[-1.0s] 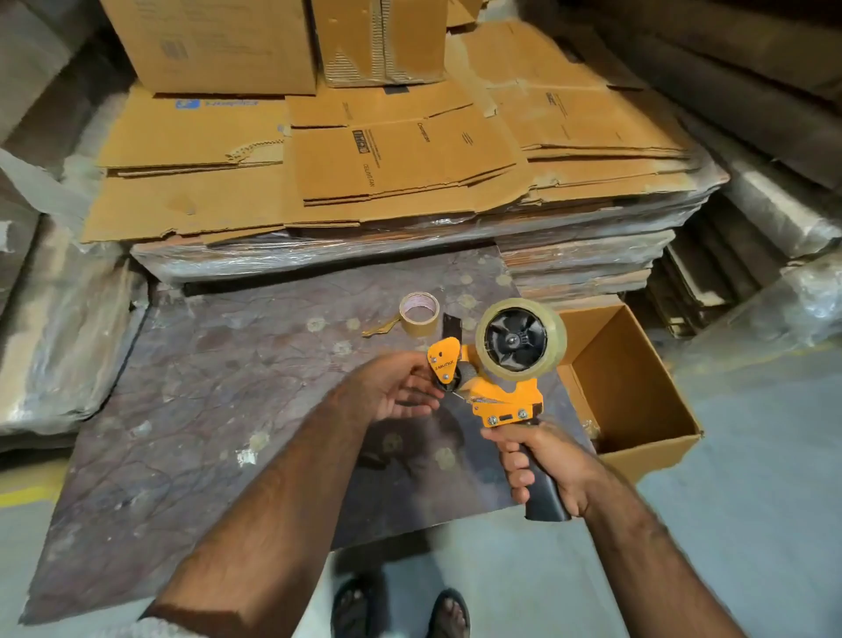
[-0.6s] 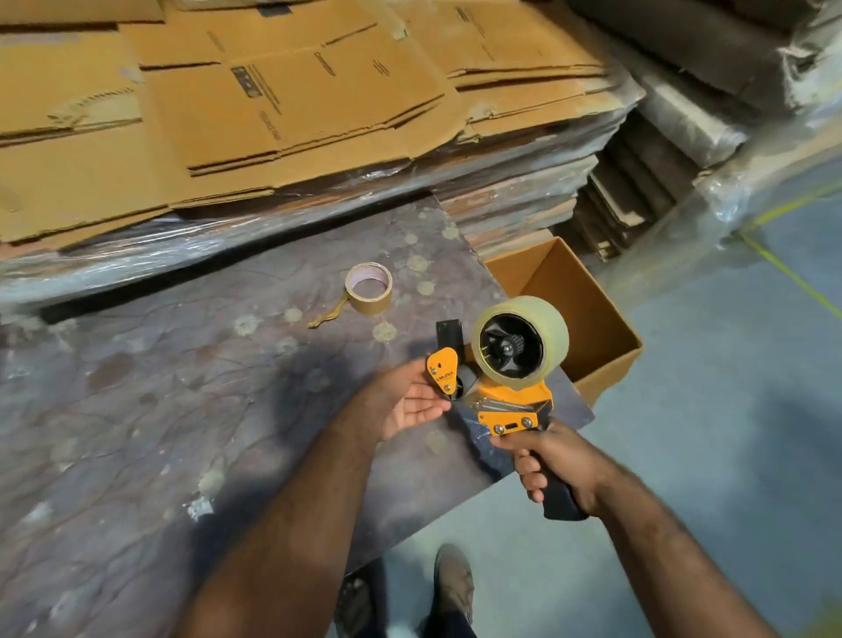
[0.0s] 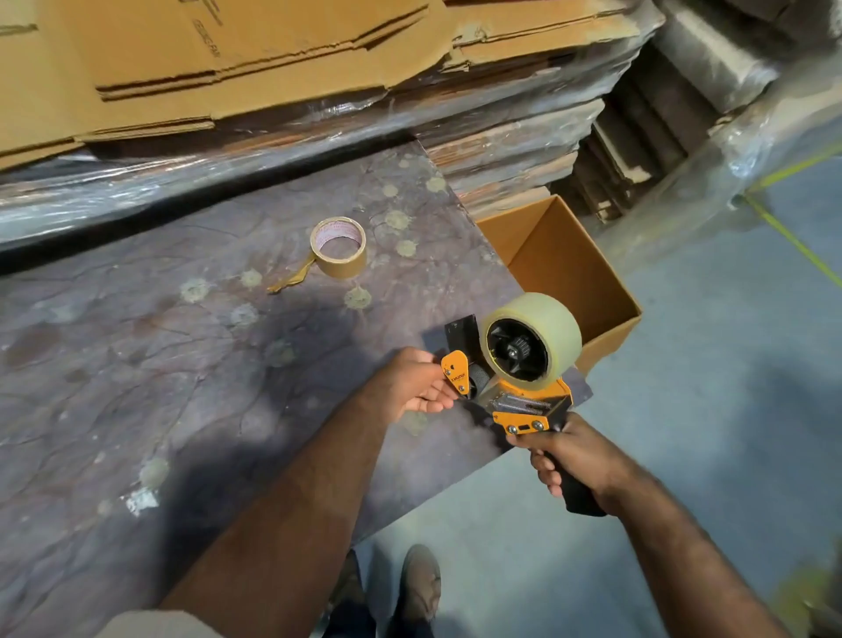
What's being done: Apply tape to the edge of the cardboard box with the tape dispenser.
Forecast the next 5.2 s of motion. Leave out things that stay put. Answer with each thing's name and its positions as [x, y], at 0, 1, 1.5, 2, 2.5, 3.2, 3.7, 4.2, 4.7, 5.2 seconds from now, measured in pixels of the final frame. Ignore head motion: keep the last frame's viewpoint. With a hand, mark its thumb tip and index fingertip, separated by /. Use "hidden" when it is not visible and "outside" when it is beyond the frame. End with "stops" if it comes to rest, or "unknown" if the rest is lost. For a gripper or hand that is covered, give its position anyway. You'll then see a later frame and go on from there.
orange tape dispenser with clear tape roll: [516, 388] [548, 422] [543, 424] [544, 426] [582, 477] [589, 474] [577, 512] [678, 514] [513, 433] [422, 303]
left hand: [447, 374]/[454, 383] [489, 361]/[475, 359] [469, 392]/[483, 365] [472, 404]/[498, 370] [508, 389]/[500, 356] [511, 415]/[498, 344] [540, 418]/[496, 348] [511, 417]/[467, 366] [337, 382]/[320, 348] [266, 380]/[253, 350]
right hand: [510, 439]/[518, 450] [551, 474]/[556, 464] [546, 475]/[553, 470] [547, 474]/[554, 473] [582, 528]/[601, 529] [591, 529]/[592, 529] [575, 580]/[596, 585] [626, 563]/[663, 596] [447, 507]/[487, 550] [427, 383]/[441, 375]

